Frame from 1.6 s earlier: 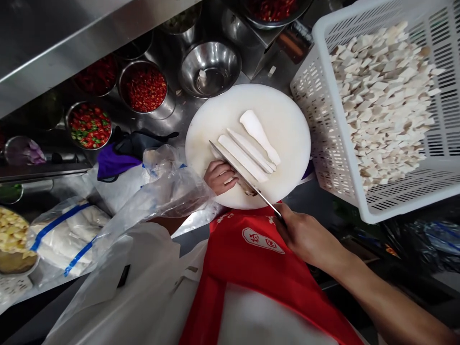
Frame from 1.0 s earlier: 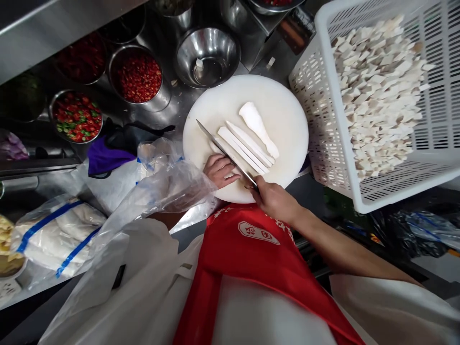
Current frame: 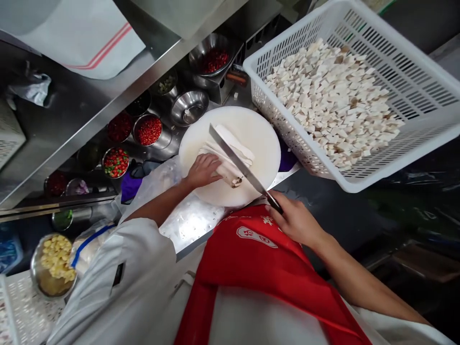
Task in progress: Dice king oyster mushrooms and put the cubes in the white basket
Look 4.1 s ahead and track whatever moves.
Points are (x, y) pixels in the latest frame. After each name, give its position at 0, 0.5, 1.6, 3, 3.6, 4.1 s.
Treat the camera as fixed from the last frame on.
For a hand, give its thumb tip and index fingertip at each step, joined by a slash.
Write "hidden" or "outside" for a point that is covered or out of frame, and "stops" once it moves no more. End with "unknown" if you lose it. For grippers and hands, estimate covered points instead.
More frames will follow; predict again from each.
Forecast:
steel cleaver with black handle: (244, 169) (283, 194) (224, 185) (228, 181) (256, 184) (278, 182)
thick king oyster mushroom slice: (237, 144) (231, 137) (212, 185) (208, 175) (210, 178) (219, 177)
left hand: (222, 177)/(222, 162) (218, 138)/(223, 132) (228, 198)/(226, 193) (219, 192)/(215, 182) (219, 191)/(220, 180) (222, 183)/(241, 160)
right hand: (269, 206)/(262, 195) (299, 224)/(292, 216) (249, 213)/(244, 205) (253, 217)/(248, 206) (272, 224)/(268, 213) (284, 220)/(283, 210)

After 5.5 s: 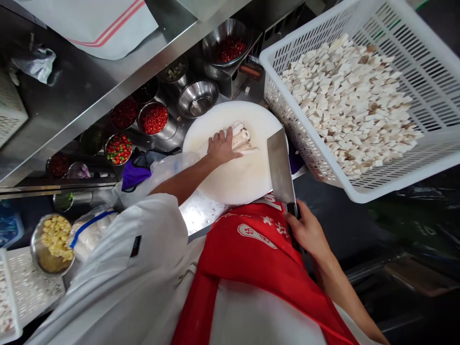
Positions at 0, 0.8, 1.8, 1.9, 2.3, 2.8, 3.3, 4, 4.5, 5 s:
steel cleaver with black handle: (282, 174) (253, 143) (243, 136) (247, 132) (240, 142) (241, 145) (240, 146) (230, 150) (227, 150) (227, 153)
cut king oyster mushroom pieces: (231, 140) (233, 142) (225, 142) (226, 142) (226, 145) (222, 146) (217, 150) (215, 150) stops
left hand: (241, 159)/(231, 130) (239, 161)/(225, 133) (237, 160)/(225, 136) (237, 161)/(224, 137) (237, 159)/(225, 138) (234, 163)/(221, 140) (230, 167)/(215, 145) (226, 168)/(212, 148) (222, 166)/(212, 152) (220, 166)/(211, 155)
right hand: (285, 210)/(285, 200) (272, 172)/(264, 157) (262, 164)/(259, 158) (265, 165)/(262, 160) (261, 168)/(258, 162) (261, 173)/(260, 170) (262, 177)/(262, 176) (252, 176)/(250, 174) (249, 176)/(248, 175) (249, 180)/(249, 179)

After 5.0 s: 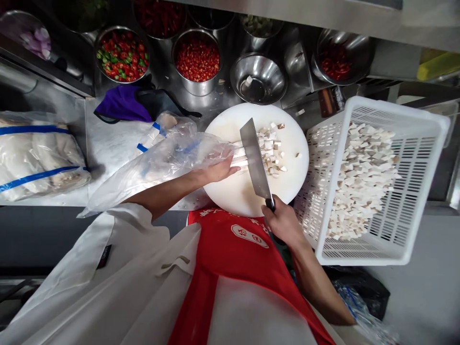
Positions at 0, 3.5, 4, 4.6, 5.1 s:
steel cleaver with black handle: (257, 165) (231, 155) (230, 169) (229, 159) (259, 169)
cut king oyster mushroom pieces: (248, 155) (253, 153) (253, 152) (253, 151) (268, 160)
left hand: (238, 169)/(234, 151) (224, 172)/(222, 168) unknown
right hand: (264, 207)/(261, 203) (239, 195)/(236, 185) (241, 213)/(236, 204) (235, 201)/(233, 198) (248, 217)/(251, 209)

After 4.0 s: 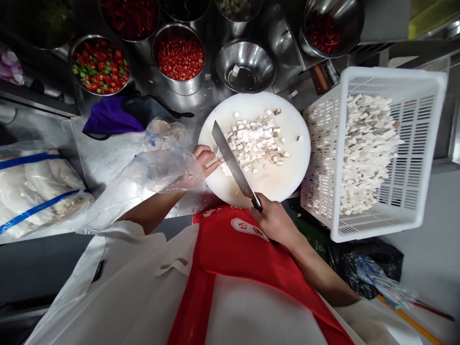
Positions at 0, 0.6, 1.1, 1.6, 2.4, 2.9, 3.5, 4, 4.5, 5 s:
steel cleaver with black handle: (234, 165) (231, 155) (265, 160) (277, 162) (306, 179) (310, 175) (270, 166) (279, 169) (455, 165) outside
cut king oyster mushroom pieces: (254, 143) (254, 143) (271, 149) (282, 158) (255, 151) (256, 147) (263, 153) (285, 150) (459, 134) (369, 137)
right hand: (253, 208)/(247, 199) (245, 196)/(242, 193) (262, 210)/(263, 202) (266, 210)/(268, 181) (290, 218)/(297, 197) (303, 216)/(300, 195) (257, 189)/(262, 189) (266, 196)/(272, 191) (410, 191)/(414, 185) outside/(455, 210)

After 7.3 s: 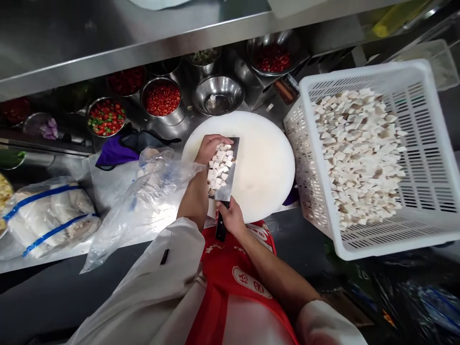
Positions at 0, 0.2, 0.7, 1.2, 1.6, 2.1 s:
steel cleaver with black handle: (225, 179) (242, 174) outside outside outside (444, 190)
small batch of mushroom cubes: (220, 167) (232, 159) (410, 138) (373, 157) hidden hidden
left hand: (226, 138)/(230, 146) (241, 127)/(246, 136) outside (430, 147)/(425, 134) (216, 166)/(203, 160) (230, 194)/(231, 189)
right hand: (218, 202)/(222, 205) (235, 199)/(239, 202) (428, 194)/(432, 193) outside outside (432, 250)/(425, 240)

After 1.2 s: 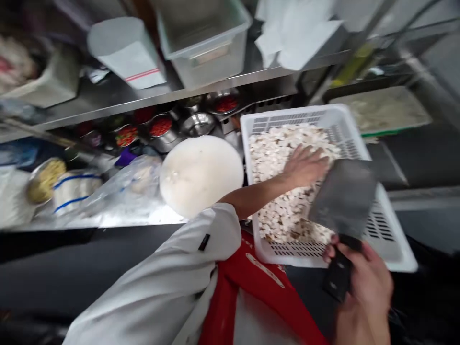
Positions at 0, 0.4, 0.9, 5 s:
steel cleaver with black handle: (344, 206) (343, 210) (304, 196) (172, 177)
open clear plastic bag: (129, 187) (129, 187) (129, 187) (100, 186)
left hand: (321, 167)/(323, 159) (178, 172)/(170, 167) (186, 195)/(189, 192) (83, 192)/(93, 187)
right hand: (327, 240)/(336, 239) (328, 247)/(337, 249) (293, 243)/(298, 238) (151, 205)/(153, 200)

